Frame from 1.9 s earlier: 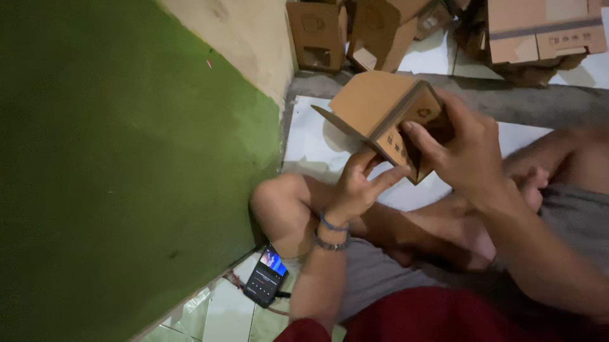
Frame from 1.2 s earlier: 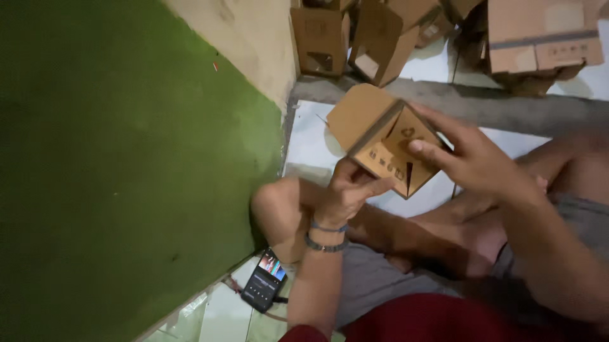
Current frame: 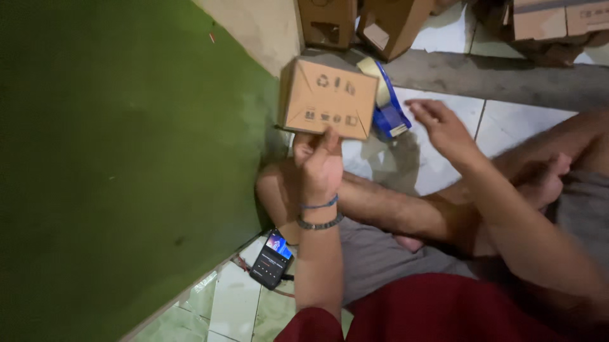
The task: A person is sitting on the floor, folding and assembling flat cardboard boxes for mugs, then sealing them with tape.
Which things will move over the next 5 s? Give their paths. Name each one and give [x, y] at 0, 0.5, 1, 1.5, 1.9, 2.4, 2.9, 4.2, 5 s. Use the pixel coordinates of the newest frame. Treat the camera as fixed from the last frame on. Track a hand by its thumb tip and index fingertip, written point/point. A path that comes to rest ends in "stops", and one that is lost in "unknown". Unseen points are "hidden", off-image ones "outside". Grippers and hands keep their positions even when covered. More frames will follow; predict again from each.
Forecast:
brown cardboard mug box: [328, 98] [326, 94] [330, 94] [343, 99] [351, 103] [358, 103] [376, 103] [375, 107] outside
strip of clear tape: hidden hidden [394, 123] [395, 139] [394, 137] [400, 163] [420, 117] hidden hidden
left hand: [336, 132]/[321, 104] [335, 124]/[317, 102] [337, 124]/[321, 102] [335, 127]/[322, 103] [340, 129]/[325, 101] [361, 132]/[350, 108] [394, 139]/[395, 122] [398, 144]/[394, 121] [423, 148]/[436, 133]
right hand: [411, 110]/[408, 106] [394, 126]/[393, 128] [404, 138]/[403, 143] [404, 145]/[397, 151] [399, 142]/[395, 153] [401, 167]/[399, 159] [422, 132]/[430, 110] [412, 128]/[415, 84] outside

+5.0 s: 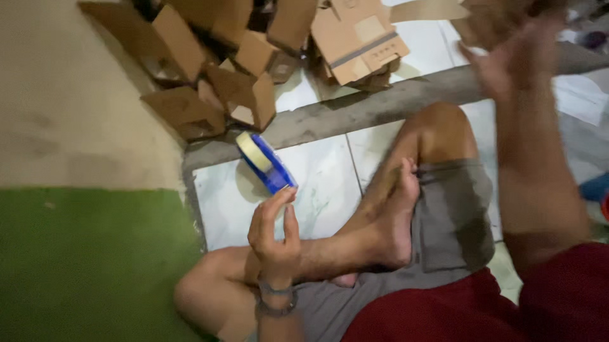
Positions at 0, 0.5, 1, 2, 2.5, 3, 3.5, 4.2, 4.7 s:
brown cardboard mug box: [500, 19] [458, 26] hidden hidden hidden hidden hidden hidden hidden
brown cardboard mug box: [356, 36] [356, 36] [344, 50] [313, 202] [318, 185] [299, 195] [295, 194] [309, 180] [278, 200]
left hand: [290, 212]/[292, 198] [275, 199]/[279, 187] [278, 199]/[282, 186] [262, 219]/[276, 214] [308, 206]/[311, 180] [298, 202]/[297, 219] [311, 232]/[305, 193] [273, 205]/[261, 195] [278, 204]/[255, 178]
right hand: [562, 4]/outside [344, 119]/[343, 111] [330, 101]/[342, 73] [367, 117]/[350, 113] [326, 187]/[318, 118] [315, 192]/[311, 126] [312, 197]/[301, 132] [352, 140]/[346, 141] [318, 154]/[292, 128]

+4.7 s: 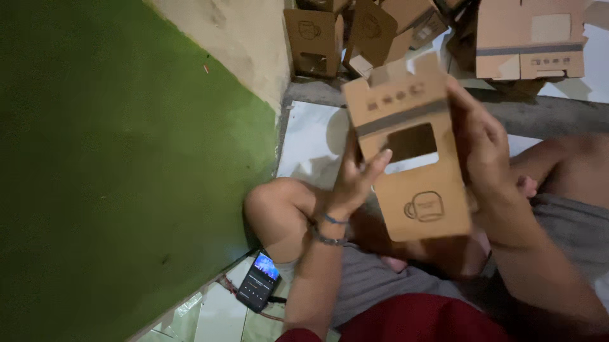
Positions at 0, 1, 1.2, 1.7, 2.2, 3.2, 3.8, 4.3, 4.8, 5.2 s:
brown cardboard mug box: [409, 150] [412, 157] [408, 159] [425, 171] [411, 187] [407, 131] [392, 123] [398, 130] [398, 104] [379, 132]
left hand: [386, 157]/[373, 124] [392, 155]/[358, 114] [396, 155]/[359, 121] [402, 167]/[372, 120] [360, 156]/[360, 170] [395, 164]/[357, 111] [396, 170]/[351, 110] [375, 160]/[379, 165] [389, 176]/[367, 134] [380, 181]/[378, 158]
right hand: [474, 122]/[444, 88] [473, 146]/[439, 100] [456, 126]/[441, 93] [499, 126]/[468, 131] [456, 125]/[443, 141] [445, 114]/[476, 70] [416, 159]/[414, 152] [423, 158]/[425, 128] [404, 161]/[411, 145] [509, 111]/[447, 89]

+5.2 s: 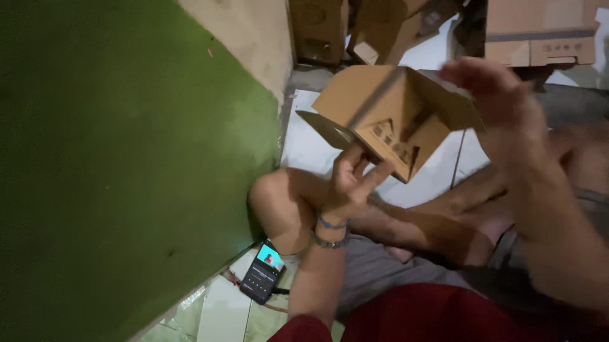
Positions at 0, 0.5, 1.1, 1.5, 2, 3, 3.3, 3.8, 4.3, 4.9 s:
brown cardboard mug box: [390, 119] [399, 117] [378, 125] [379, 132] [329, 109] [331, 108] [336, 109] [343, 114] [342, 114] [354, 118]
strip of clear tape: hidden hidden hidden hidden hidden hidden [388, 130] [390, 139] [389, 134] [419, 142]
left hand: [391, 169]/[388, 146] [407, 161]/[402, 141] [398, 171]/[396, 152] [393, 169]/[397, 152] [341, 137]/[332, 116] [344, 135]/[332, 114] [347, 135]/[333, 116] [328, 134]/[321, 115] [329, 133]/[325, 115] [351, 141]/[346, 122]
right hand: [532, 93]/[462, 73] [419, 125]/[422, 88] [405, 140]/[403, 90] [406, 141]/[396, 107] [402, 116]/[404, 98] [387, 127]/[383, 128] [397, 133]/[397, 142] [396, 144]/[394, 153] [391, 138]/[386, 150] [424, 150]/[421, 140]

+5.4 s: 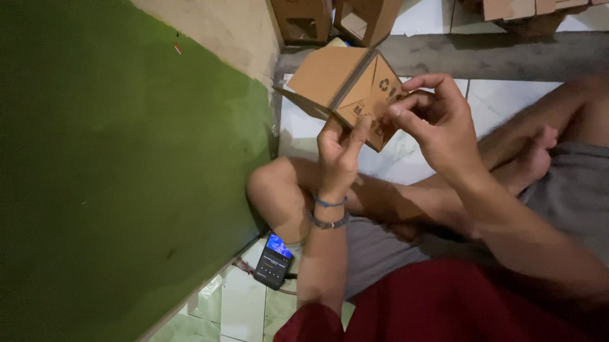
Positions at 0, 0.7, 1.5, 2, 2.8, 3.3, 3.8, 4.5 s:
brown cardboard mug box: [347, 95] [344, 97] [368, 90] hidden hidden hidden hidden hidden
brown cardboard mug box: [535, 8] [535, 8] [535, 8] [535, 8] outside outside outside [494, 102]
strip of clear tape: [395, 99] [386, 122] hidden hidden hidden hidden hidden hidden
left hand: [371, 123]/[367, 104] [350, 127]/[344, 105] [418, 152]/[403, 136] [391, 138]/[404, 119] [386, 120]/[395, 105] [387, 116]/[399, 104] [386, 122]/[395, 107] [329, 108]/[375, 95]
right hand: [387, 118]/[401, 92] [385, 137]/[392, 108] [417, 132]/[423, 72] unknown

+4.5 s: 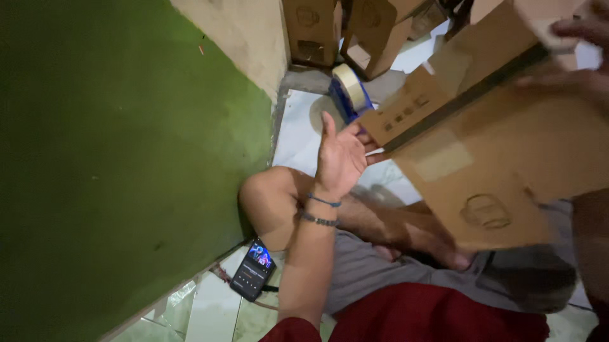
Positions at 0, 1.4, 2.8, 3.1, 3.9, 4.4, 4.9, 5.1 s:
brown cardboard mug box: [485, 138] [417, 126] [439, 154] [430, 165] [416, 165] [405, 112] [402, 117] [395, 118]
left hand: [334, 125]/[377, 120] [379, 150]/[358, 112] [388, 160]/[364, 101] [376, 156]/[373, 105] [374, 136]/[366, 120] [404, 150]/[357, 95] [406, 154]/[367, 98] [404, 156]/[362, 99]

